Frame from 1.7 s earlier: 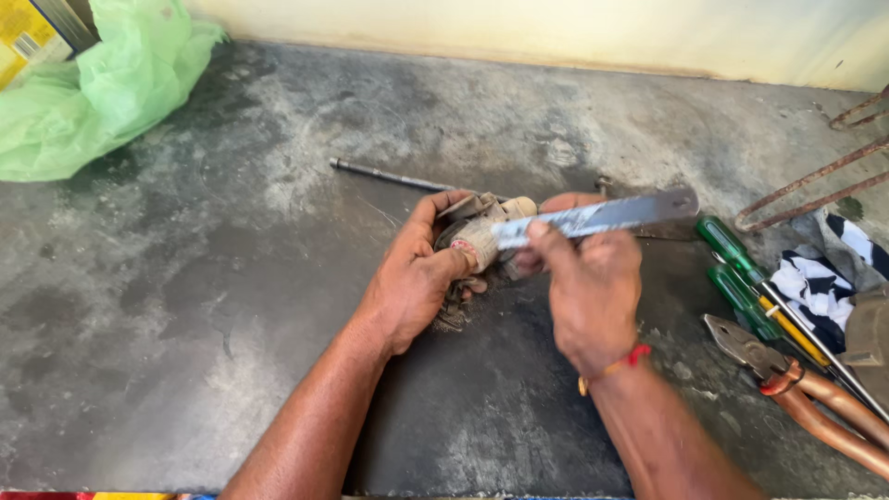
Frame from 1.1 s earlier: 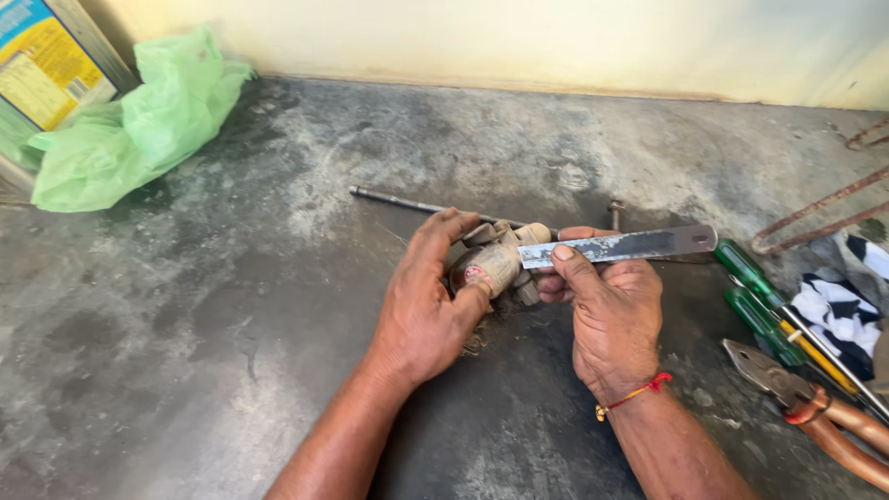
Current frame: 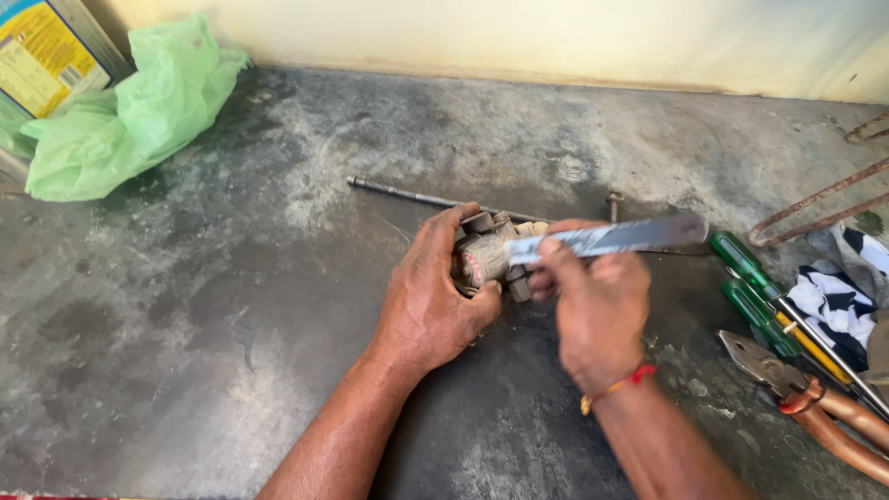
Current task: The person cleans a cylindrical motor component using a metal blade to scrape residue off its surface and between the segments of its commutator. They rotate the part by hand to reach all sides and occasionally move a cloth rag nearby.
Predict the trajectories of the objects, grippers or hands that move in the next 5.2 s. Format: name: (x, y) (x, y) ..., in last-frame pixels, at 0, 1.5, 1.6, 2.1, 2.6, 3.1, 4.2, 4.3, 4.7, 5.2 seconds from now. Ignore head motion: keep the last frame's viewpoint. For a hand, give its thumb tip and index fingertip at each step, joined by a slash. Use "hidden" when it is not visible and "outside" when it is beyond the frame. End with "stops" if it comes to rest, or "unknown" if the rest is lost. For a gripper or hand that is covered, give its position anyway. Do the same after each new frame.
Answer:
broken hacksaw blade: (608, 240) (588, 219) (574, 224) (574, 216) (576, 211) (599, 213) (601, 251) (600, 248) (602, 250) (607, 263)
right hand: (546, 251)/(549, 241) (528, 235)/(535, 220) (520, 235)/(523, 221) (524, 231)/(526, 218) (519, 227)/(522, 214) (537, 227)/(540, 212) (543, 249)/(546, 237) (541, 254)/(544, 241) (535, 259)/(539, 246) (557, 262)/(564, 245)

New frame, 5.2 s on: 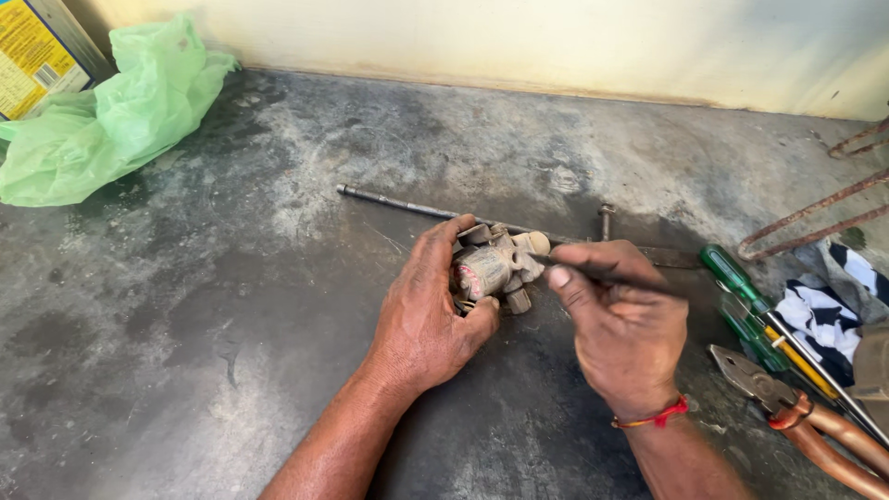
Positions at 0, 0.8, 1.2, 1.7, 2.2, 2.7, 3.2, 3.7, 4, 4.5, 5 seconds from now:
dusty cylindrical motor component: (495, 265) (483, 269) (476, 265) (480, 270) (469, 248) (482, 252) (493, 238) (482, 242) (493, 253) (432, 266) (449, 281)
broken hacksaw blade: (608, 276) (587, 332) (591, 308) (594, 314) (588, 318) (560, 284) (559, 289) (556, 316) (567, 303) (487, 298) (542, 328)
left hand: (482, 305)/(463, 215) (476, 303)/(450, 216) (470, 307)/(445, 211) (470, 309)/(446, 217) (462, 292)/(431, 203) (469, 284)/(442, 221) (478, 278)/(457, 212) (479, 272)/(451, 204) (485, 274)/(465, 214) (439, 282)/(409, 237) (449, 304)/(420, 240)
right hand: (558, 275)/(565, 258) (532, 276)/(540, 271) (542, 260)/(545, 261) (540, 263)/(546, 259) (538, 273)/(546, 271) (549, 299)/(563, 282) (544, 286)/(552, 269) (522, 271)/(520, 256) (533, 261)/(531, 248) (470, 271)/(471, 258) (500, 290)/(495, 282)

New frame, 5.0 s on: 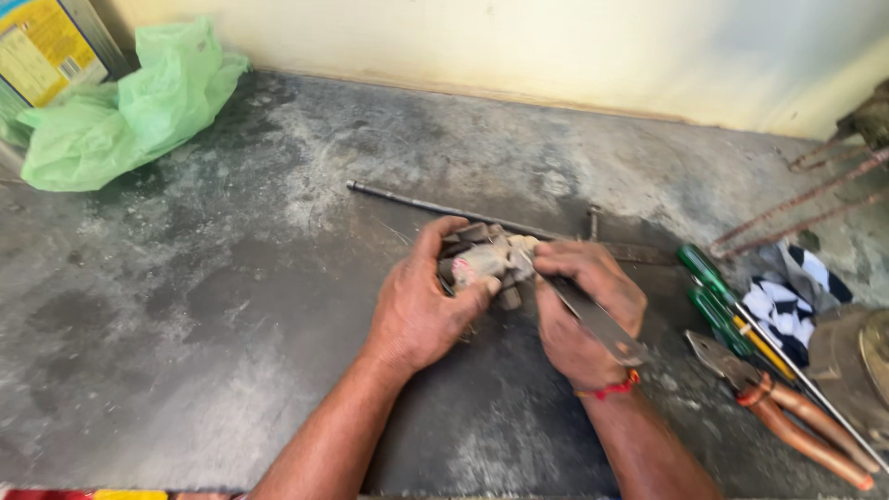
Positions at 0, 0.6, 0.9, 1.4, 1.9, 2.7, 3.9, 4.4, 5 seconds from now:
dusty cylindrical motor component: (489, 262) (526, 281) (517, 276) (515, 272) (518, 275) (515, 273) (524, 277) stops
broken hacksaw blade: (588, 312) (669, 359) (641, 351) (617, 339) (635, 321) (585, 337) (622, 336) (644, 339) (628, 329)
left hand: (489, 286)/(459, 220) (529, 312)/(504, 230) (522, 308)/(498, 222) (521, 303)/(497, 222) (525, 304)/(502, 220) (527, 304)/(505, 222) (535, 305)/(512, 225) (530, 306)/(505, 225) (530, 309)/(506, 230)
right hand: (544, 274)/(544, 265) (586, 298)/(593, 296) (566, 299)/(573, 294) (558, 289)/(561, 283) (570, 266)/(574, 264) (558, 288)/(555, 278) (571, 283)/(570, 271) (558, 286)/(569, 277) (564, 277)/(569, 266)

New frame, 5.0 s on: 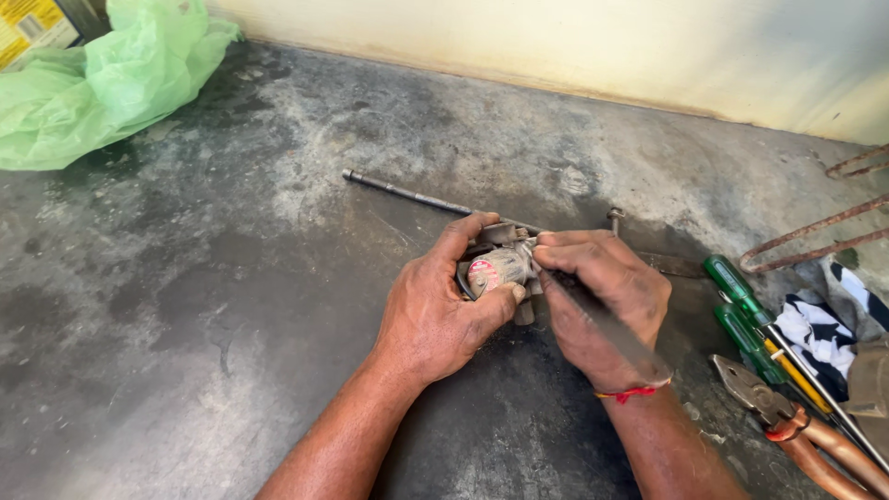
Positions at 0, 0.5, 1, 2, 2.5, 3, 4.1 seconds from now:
broken hacksaw blade: (604, 319) (587, 333) (626, 311) (624, 337) (575, 336) (571, 348) (582, 337)
right hand: (542, 269)/(545, 256) (536, 274)/(537, 263) (539, 281)/(544, 270) (559, 284)/(568, 268) (517, 302)/(519, 287) (524, 302)/(513, 288) (524, 296)/(525, 282)

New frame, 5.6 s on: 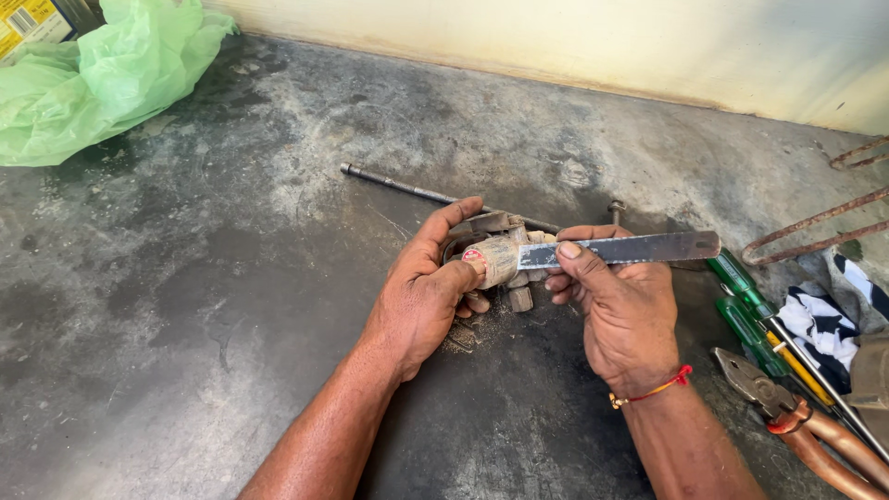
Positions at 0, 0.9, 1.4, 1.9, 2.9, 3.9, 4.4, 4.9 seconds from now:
broken hacksaw blade: (620, 250) (620, 247) (599, 256) (604, 257) (612, 243) (606, 296) (582, 358) (568, 356)
left hand: (472, 271)/(474, 204) (468, 274)/(473, 206) (466, 266)/(472, 200) (469, 264)/(477, 201) (466, 267)/(474, 203) (468, 267)/(475, 206) (478, 281)/(460, 228) (481, 286)/(473, 226)
right hand: (567, 249)/(565, 242) (560, 257)/(561, 248) (547, 255)/(547, 248) (548, 253)/(550, 246) (553, 238)/(553, 235) (555, 279)/(563, 262) (523, 304)/(529, 283) (512, 302)/(511, 279)

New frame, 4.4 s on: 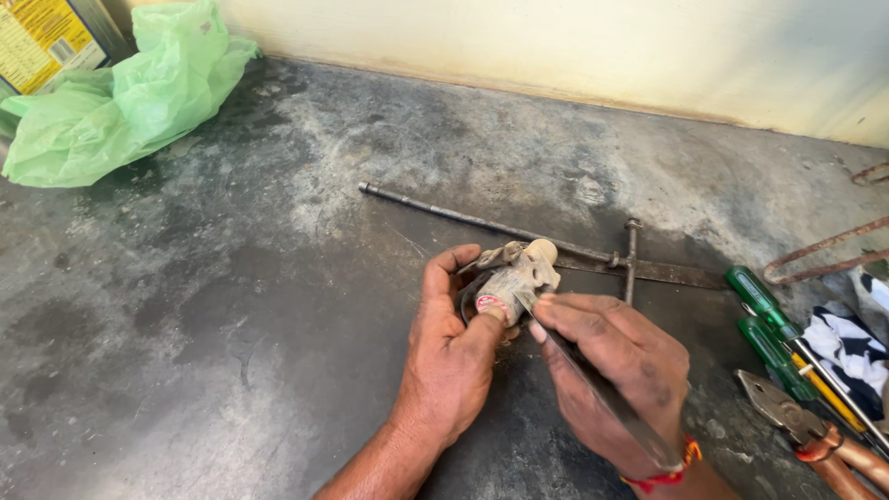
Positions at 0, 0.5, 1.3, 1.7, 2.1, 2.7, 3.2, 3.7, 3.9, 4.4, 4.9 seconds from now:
broken hacksaw blade: (600, 383) (587, 382) (601, 384) (597, 365) (601, 378) (601, 364) (633, 294) (645, 299) (607, 312) (617, 343) (647, 303)
left hand: (494, 302)/(476, 248) (497, 307)/(489, 246) (501, 304)/(489, 241) (497, 307)/(490, 248) (494, 302)/(487, 244) (490, 305)/(490, 244) (491, 311)/(493, 243) (496, 306)/(501, 238) (494, 306)/(495, 242) (493, 302)/(493, 235) (495, 302)/(501, 237)
right hand: (540, 327)/(545, 307) (529, 325)/(528, 303) (532, 322)/(542, 306) (534, 316)/(539, 297) (525, 303)/(530, 284) (535, 309)/(539, 291) (554, 285)/(550, 268) (563, 288)/(565, 272) (549, 297)/(556, 279) (539, 305)/(541, 286) (570, 291)/(575, 272)

